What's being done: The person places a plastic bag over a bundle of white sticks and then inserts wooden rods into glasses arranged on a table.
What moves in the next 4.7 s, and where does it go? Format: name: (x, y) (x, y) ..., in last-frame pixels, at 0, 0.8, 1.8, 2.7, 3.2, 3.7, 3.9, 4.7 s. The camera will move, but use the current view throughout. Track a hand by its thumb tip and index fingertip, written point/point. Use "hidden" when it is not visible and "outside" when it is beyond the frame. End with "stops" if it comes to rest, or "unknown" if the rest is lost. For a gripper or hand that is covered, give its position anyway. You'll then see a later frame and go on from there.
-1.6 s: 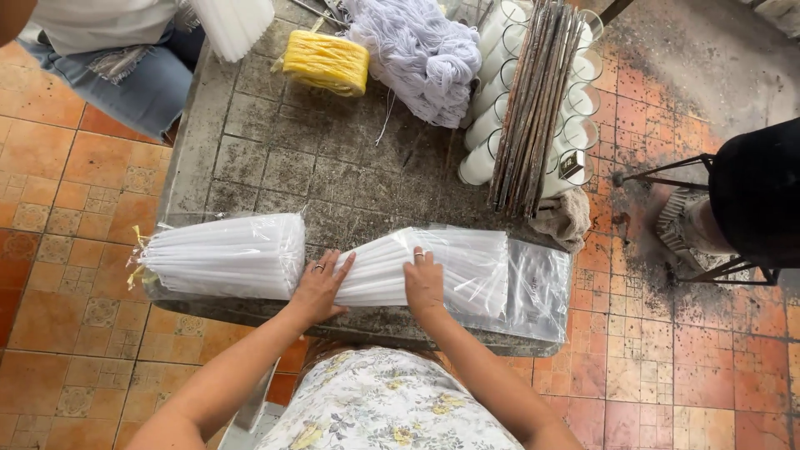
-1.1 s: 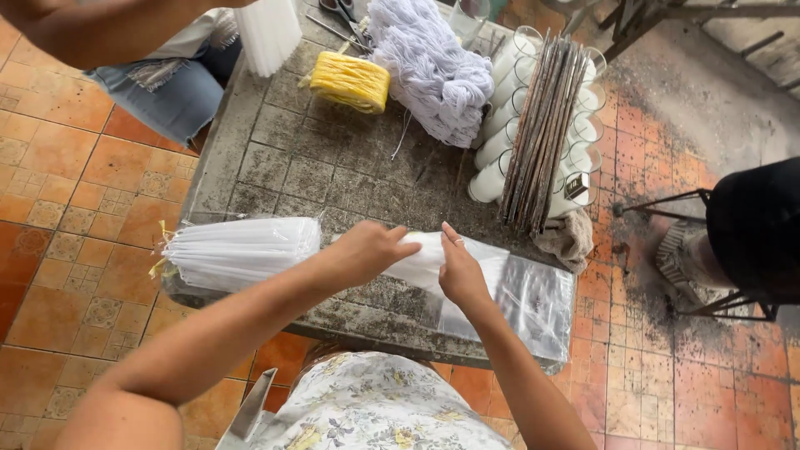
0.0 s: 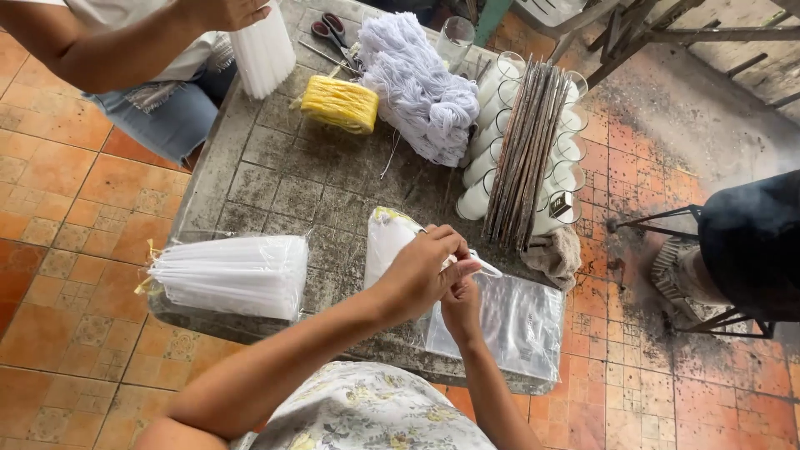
white candle bundle in clear plastic bag: (394, 247) (416, 259) (412, 265) (419, 291) (383, 285) (385, 298) (383, 283) (371, 267)
left hand: (475, 263)/(466, 265) (684, 361)/(645, 356) (460, 301)/(454, 306) (420, 291)/(382, 253) (344, 277)/(346, 240) (407, 251)/(404, 251) (378, 239)/(386, 235) (404, 281)/(399, 295)
right hand: (442, 278)/(440, 298) (435, 290)/(438, 287) (436, 329)/(443, 297) (453, 289)/(450, 311) (427, 287)/(428, 321) (425, 276)/(423, 302) (435, 272)/(429, 292) (415, 284)/(418, 313)

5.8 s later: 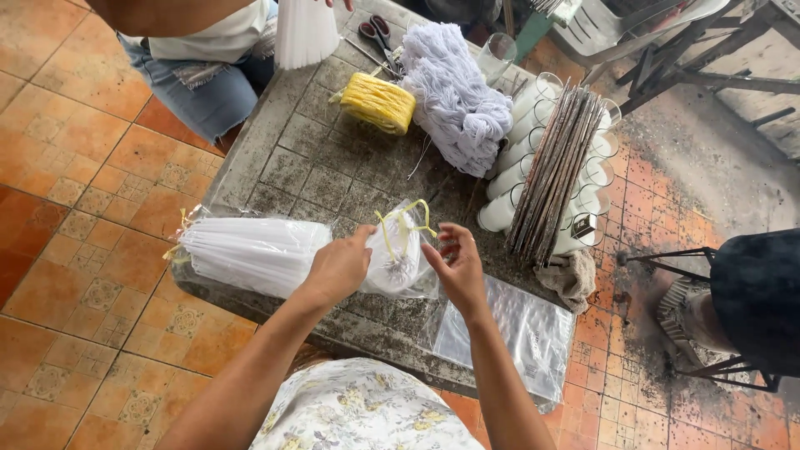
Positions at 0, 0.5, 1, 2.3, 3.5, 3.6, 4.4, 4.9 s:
white candle bundle in clear plastic bag: (398, 256) (393, 257) (396, 264) (395, 255) (398, 253) (394, 256) (314, 192) (273, 203)
left hand: (368, 252)/(372, 232) (371, 255)/(373, 236) (371, 256)/(374, 234) (356, 245)/(351, 250) (408, 254)/(402, 240) (401, 242)/(402, 224) (282, 206)/(282, 220) (252, 253)/(247, 258)
right hand: (422, 245)/(439, 228) (407, 210)/(396, 222) (402, 237)/(415, 240) (454, 256)/(447, 272) (427, 263)/(429, 248) (432, 266)/(435, 252) (359, 153)/(355, 159) (286, 202)/(302, 175)

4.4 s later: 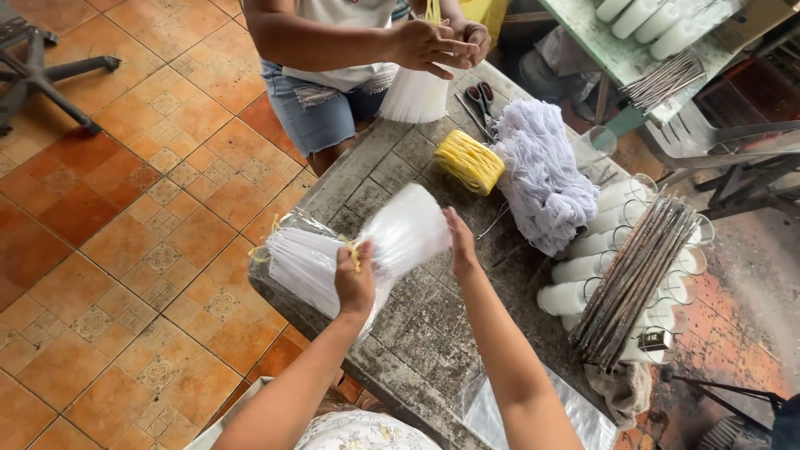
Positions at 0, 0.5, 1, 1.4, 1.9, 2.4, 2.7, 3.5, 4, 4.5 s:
white candle bundle in clear plastic bag: (400, 235) (360, 234) (369, 224) (374, 216) (371, 217) (362, 236) stops
stack of clear plastic bags: (544, 406) (544, 406) (544, 406) (544, 406) (544, 406) (544, 406) (544, 406) (548, 424) (544, 428) (557, 428)
left hand: (376, 244)/(369, 256) (331, 277)/(324, 280) (380, 265)/(385, 250) (401, 238)/(397, 217) (351, 235)/(331, 234) (359, 255)/(343, 267) (356, 248)/(339, 263) (439, 297)/(446, 296) (457, 298)/(461, 279) (475, 339)/(481, 334)
right hand: (452, 211)/(442, 213) (374, 238)/(391, 216) (377, 282)/(382, 259) (415, 332)/(418, 309) (364, 321)/(392, 278) (347, 326)/(379, 283) (344, 326)/(385, 282) (457, 368)/(472, 353) (515, 423)/(530, 399) (540, 429)/(554, 400)

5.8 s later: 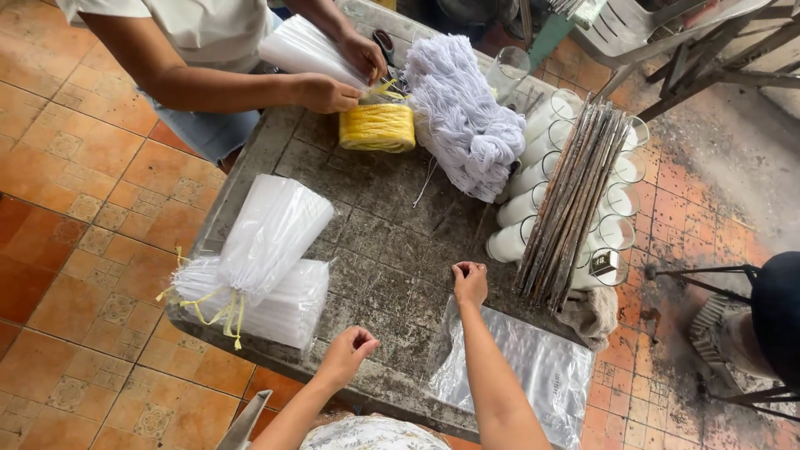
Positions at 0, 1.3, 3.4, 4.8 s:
white candle bundle in clear plastic bag: (271, 235) (272, 224) (293, 248) (293, 248)
stack of clear plastic bags: (519, 371) (519, 371) (519, 371) (509, 304)
left hand: (375, 339)/(371, 347) (248, 248)/(243, 233) (420, 374)/(425, 375) (481, 426)/(480, 386)
right hand: (454, 264)/(455, 267) (354, 354)/(346, 357) outside (446, 389)/(464, 344)

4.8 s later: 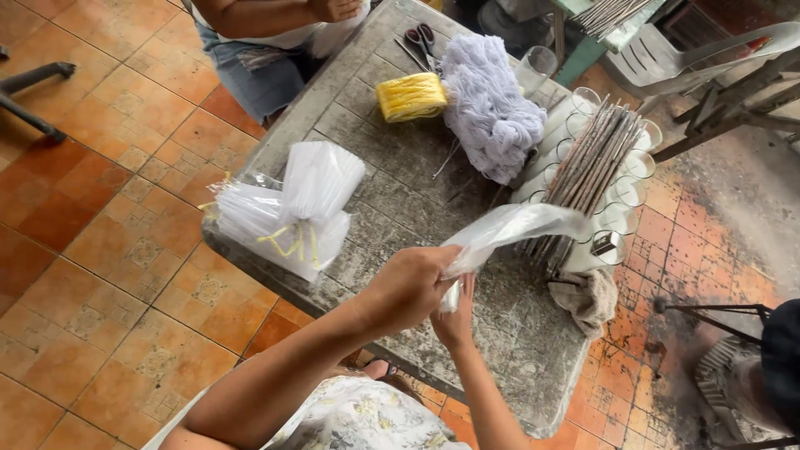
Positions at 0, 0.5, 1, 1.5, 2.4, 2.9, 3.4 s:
stack of clear plastic bags: (500, 235) (457, 302) (424, 257) (377, 303) outside outside outside
left hand: (458, 274)/(463, 254) (394, 279)/(410, 269) (355, 303)/(360, 306) (332, 395)/(333, 381) outside outside outside
right hand: (433, 307)/(455, 275) (464, 274)/(480, 275) (456, 253)/(449, 251) (409, 313)/(407, 317) outside outside outside

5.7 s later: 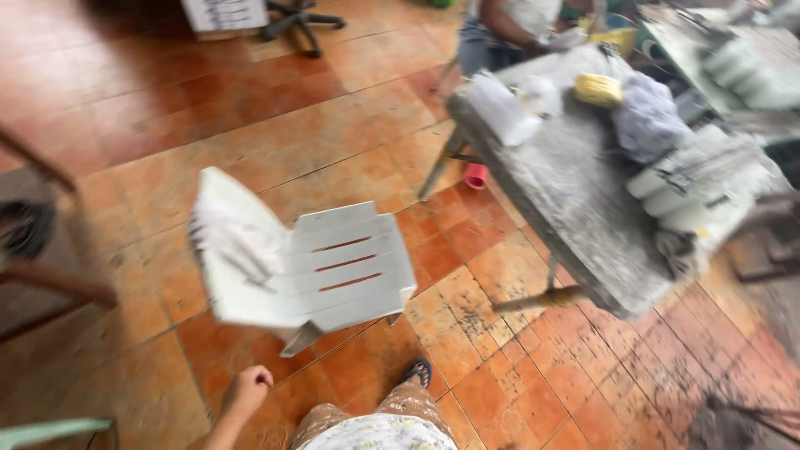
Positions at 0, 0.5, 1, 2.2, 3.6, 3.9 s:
white candle bundle with yellow tie: hidden hidden (630, 112) (630, 112) (578, 114) (525, 54)
left hand: (260, 387)/(272, 388) (477, 289)/(467, 301) (542, 231)/(531, 241) (691, 160)/(671, 172) (595, 97)/(558, 107) (537, 21)/(519, 43)

